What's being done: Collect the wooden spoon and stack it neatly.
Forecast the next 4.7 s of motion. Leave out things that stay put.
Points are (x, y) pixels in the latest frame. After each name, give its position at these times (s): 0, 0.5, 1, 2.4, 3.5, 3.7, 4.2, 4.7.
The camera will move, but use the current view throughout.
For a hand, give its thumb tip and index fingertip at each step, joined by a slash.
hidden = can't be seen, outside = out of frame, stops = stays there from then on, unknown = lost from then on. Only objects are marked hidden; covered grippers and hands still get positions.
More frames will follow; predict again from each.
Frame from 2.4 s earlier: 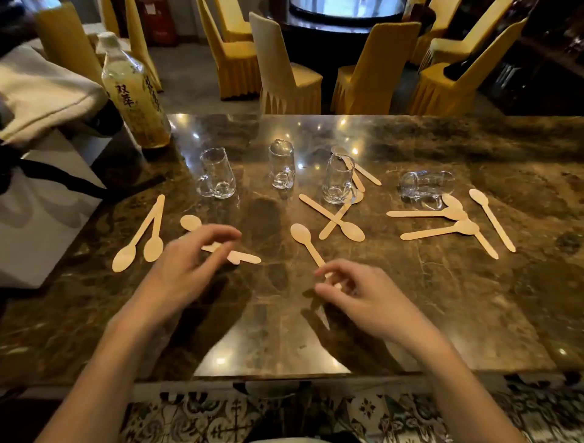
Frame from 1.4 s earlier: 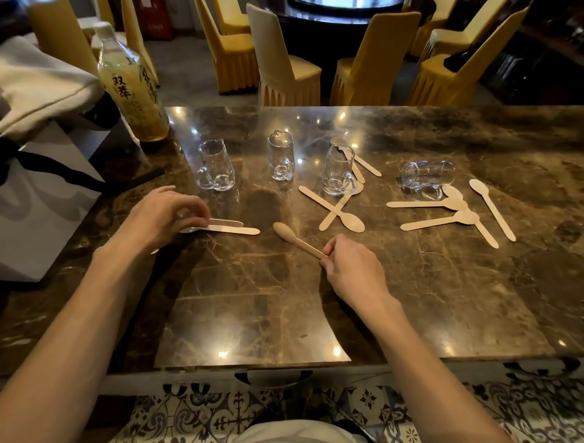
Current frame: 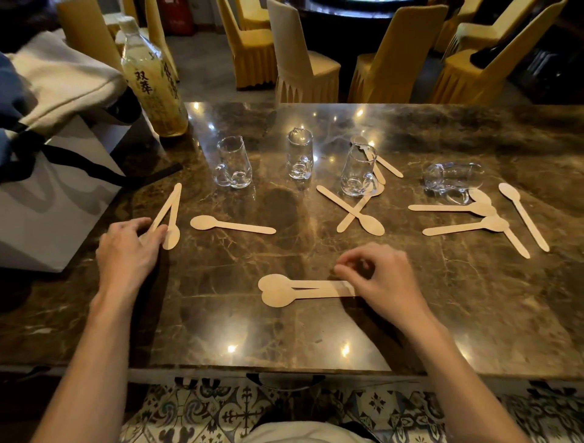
wooden spoon: (157, 220) (158, 221) (176, 193) (313, 281) (304, 282) (304, 282) (304, 282) hidden
wooden spoon: (351, 210) (349, 209) (329, 214) (306, 300) (299, 301) stops
wooden spoon: (233, 226) (233, 226) (233, 226) (233, 226) (234, 227) (234, 226) (237, 217) (281, 231)
wooden spoon: (359, 206) (359, 206) (359, 206) (359, 206) (362, 213) (360, 217) (305, 260) hidden
left hand: (164, 224)/(148, 220) (160, 227)/(145, 225) (169, 208)/(165, 203) (292, 276)/(294, 265) (227, 228)/(232, 221) (226, 229)/(230, 221) (227, 224)/(229, 215) (269, 239)/(272, 226)
right hand: (333, 266)/(335, 263) (356, 221)/(368, 212) (342, 231)/(347, 216) (329, 285)/(339, 275) (353, 214)/(350, 211) (355, 216)/(352, 212) (305, 259)/(303, 250) (300, 283)/(297, 272)

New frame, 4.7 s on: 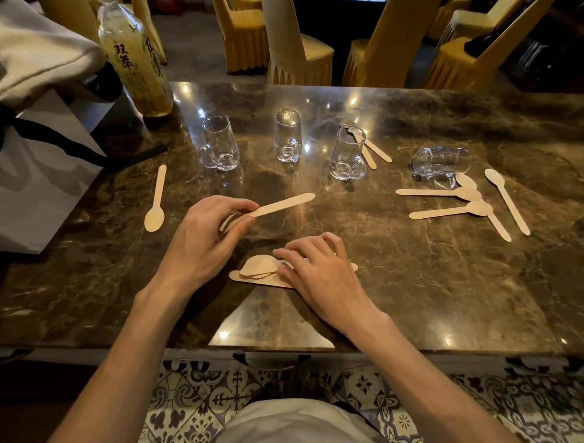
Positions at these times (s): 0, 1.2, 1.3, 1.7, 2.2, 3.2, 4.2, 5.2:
wooden spoon: (266, 210) (316, 263) (316, 262) (299, 259) hidden hidden hidden hidden
wooden spoon: (451, 212) (438, 206) (430, 197) (299, 236) (297, 246) (294, 261) hidden hidden
wooden spoon: (157, 199) (157, 199) (157, 199) (159, 184) (162, 195) (171, 200) (320, 266) (308, 264)
wooden spoon: (485, 208) (485, 208) (485, 208) (485, 208) (485, 208) (493, 203) (521, 208) (307, 253)
left hand: (254, 219)/(258, 206) (301, 261)/(304, 249) (298, 256)/(300, 244) (190, 196)/(176, 187) (164, 198)/(155, 196) (173, 211)/(167, 211) (326, 273)/(323, 259) (221, 226)/(222, 223)
right hand: (286, 264)/(284, 253) (439, 206)/(433, 199) (432, 201)/(426, 193) (306, 238)/(298, 230) (292, 267)/(289, 255) (495, 216)/(496, 215) (527, 219)/(526, 215) (332, 260)/(322, 246)

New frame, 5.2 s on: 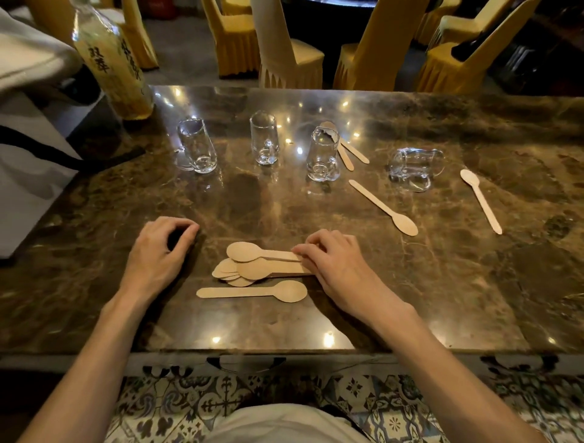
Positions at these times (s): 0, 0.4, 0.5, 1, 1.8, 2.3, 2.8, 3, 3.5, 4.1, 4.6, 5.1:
wooden spoon: (276, 254) (283, 243) (283, 243) (283, 243) (283, 243) (283, 243) (283, 243) hidden hidden hidden hidden hidden
wooden spoon: (384, 208) (384, 208) (384, 208) (390, 208) (399, 191) (279, 255) (267, 251) (267, 251) (267, 251) hidden hidden hidden
wooden spoon: (481, 200) (481, 200) (481, 200) (483, 197) (479, 186) (392, 185) (273, 232) (270, 242) (290, 237) hidden hidden hidden
pair of wooden spoons: (344, 148) (344, 148) (344, 148) (344, 148) (344, 148) (344, 148) (344, 148) (344, 148) (344, 148) (338, 141) (350, 145) (332, 177)
left hand: (193, 229)/(195, 225) (226, 215)/(229, 208) (263, 206)/(268, 197) (391, 207)/(399, 195) (386, 195)/(388, 186) (268, 269)/(277, 250) (220, 227)/(227, 223) (216, 215)/(219, 210) (293, 204)/(298, 197) (317, 207)/(320, 202) (312, 209)/(316, 204) (323, 213)/(326, 204)
right hand: (305, 262)/(294, 248) (388, 219)/(384, 211) (438, 204)/(436, 200) (475, 200)/(488, 201) (489, 195)/(488, 195) (405, 195)/(404, 192) (291, 233)/(289, 230) (284, 242)/(282, 241) (357, 167)/(360, 162) (350, 147)/(351, 147) (357, 149)/(358, 155) (328, 192)/(327, 184)

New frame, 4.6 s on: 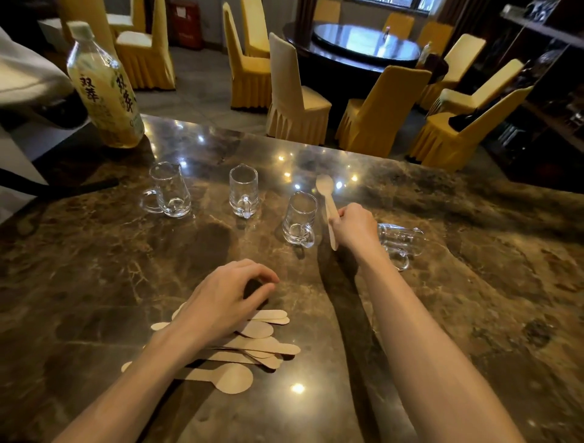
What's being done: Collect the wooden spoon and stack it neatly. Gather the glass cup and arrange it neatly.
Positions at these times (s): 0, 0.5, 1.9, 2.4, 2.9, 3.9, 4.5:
pair of wooden spoons: (331, 210) (298, 255) (224, 315) (228, 314) (239, 313) stops
small glass cup with handle: (171, 190) (171, 190) (171, 190) (171, 190) (171, 190) (169, 190) (155, 219)
small glass cup with handle: (300, 219) (300, 219) (300, 219) (300, 219) (300, 219) (299, 219) (278, 234)
left hand: (273, 283)/(280, 276) (279, 299)/(285, 287) (134, 298)/(145, 286) (137, 294)/(147, 284) (130, 201)/(132, 194) (150, 203)/(154, 212) (131, 206)/(135, 222)
right hand: (337, 217)/(338, 222) (290, 273)/(290, 263) (240, 317)/(238, 317) (248, 311)/(243, 310) (306, 267)/(304, 260) (297, 239)/(286, 243) (289, 241)/(279, 246)

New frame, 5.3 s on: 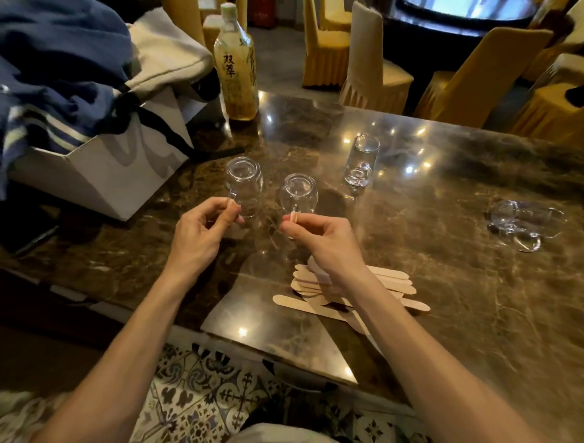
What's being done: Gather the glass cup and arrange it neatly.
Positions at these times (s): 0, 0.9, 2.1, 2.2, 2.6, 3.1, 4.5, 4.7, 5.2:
small glass cup with handle: (245, 184) (256, 204) stops
small glass cup with handle: (298, 199) (292, 206) stops
small glass cup with handle: (361, 162) (361, 162) (361, 162) (361, 162) (365, 158) (360, 159) (356, 200) (351, 207) (343, 212)
small glass cup with handle: (526, 220) (526, 220) (526, 220) (526, 220) (526, 220) (523, 219) (400, 210) (387, 214) (381, 216)
left hand: (237, 203)/(243, 205) (246, 219)/(253, 221) (388, 185)/(384, 181) (384, 186)/(376, 183) (368, 178)/(381, 183) (373, 177)/(382, 174) (357, 219)/(363, 213) (353, 223)/(359, 217) (347, 229)/(349, 228)
right hand: (285, 223)/(282, 216) (278, 225)/(277, 222) (559, 251)/(531, 247) (547, 245)/(526, 242) (542, 242)/(541, 244) (529, 234)/(536, 237) (400, 232)/(395, 232) (388, 237)/(380, 237) (384, 238)/(374, 238)

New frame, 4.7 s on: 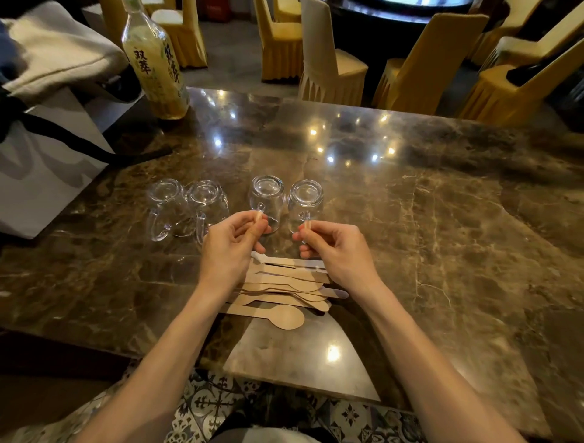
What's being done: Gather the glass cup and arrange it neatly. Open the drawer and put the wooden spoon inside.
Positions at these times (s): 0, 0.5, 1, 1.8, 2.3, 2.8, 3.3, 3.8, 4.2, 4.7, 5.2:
stack of wooden spoons: (285, 285) (285, 285) (285, 285) (285, 285) (285, 285) (285, 285) (285, 285) (285, 285) (285, 285) (265, 285) (258, 288)
white drawer with black handle: (229, 384) (229, 384) (229, 384) (229, 384) (224, 391) outside outside outside stops
left hand: (265, 218)/(267, 212) (262, 225)/(264, 223) (266, 235)/(264, 224) (202, 288)/(202, 280) (198, 289)/(201, 277) (194, 286)/(201, 276) (193, 288)/(199, 277) (192, 288)/(200, 276) (190, 286)/(200, 280) (187, 279)/(198, 275) (185, 280)/(195, 275)
right hand: (303, 228)/(294, 230) (299, 230)/(291, 231) (294, 233)/(297, 227) (255, 422)/(247, 432) (257, 387)/(242, 378) outside outside outside (229, 351)/(258, 265) (251, 311)/(259, 271) (253, 306)/(260, 285)

